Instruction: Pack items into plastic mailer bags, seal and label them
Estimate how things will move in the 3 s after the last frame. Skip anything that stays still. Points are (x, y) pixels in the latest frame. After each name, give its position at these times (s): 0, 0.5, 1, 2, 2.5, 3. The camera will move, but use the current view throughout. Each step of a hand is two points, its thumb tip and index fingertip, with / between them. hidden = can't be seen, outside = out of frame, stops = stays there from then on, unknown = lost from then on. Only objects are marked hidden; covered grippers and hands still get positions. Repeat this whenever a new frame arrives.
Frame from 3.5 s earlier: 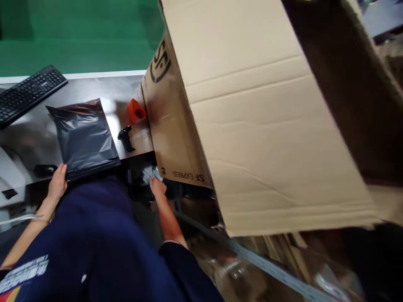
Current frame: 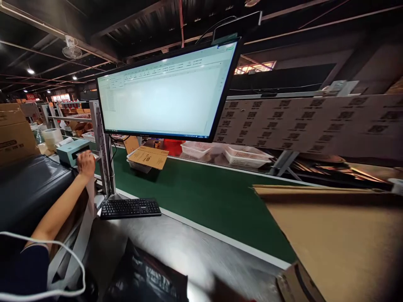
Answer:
black plastic mailer bag: (150, 277) (150, 277) (141, 276) outside hidden hidden
white shipping label: (93, 156) (140, 256) (143, 291) (143, 294) hidden hidden
left hand: (92, 158)/(95, 159) (132, 249)/(129, 251) (128, 278)/(128, 280) unknown

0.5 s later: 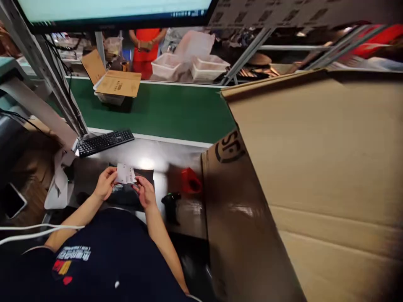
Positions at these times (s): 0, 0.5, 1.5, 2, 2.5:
black plastic mailer bag: (129, 190) (128, 184) (130, 200) outside hidden
white shipping label: (125, 174) (130, 189) (130, 191) outside hidden
left hand: (118, 173)/(115, 174) (118, 187)/(119, 188) unknown
right hand: (139, 178)/(136, 179) (143, 194)/(146, 194) (146, 199)/(143, 201) outside outside

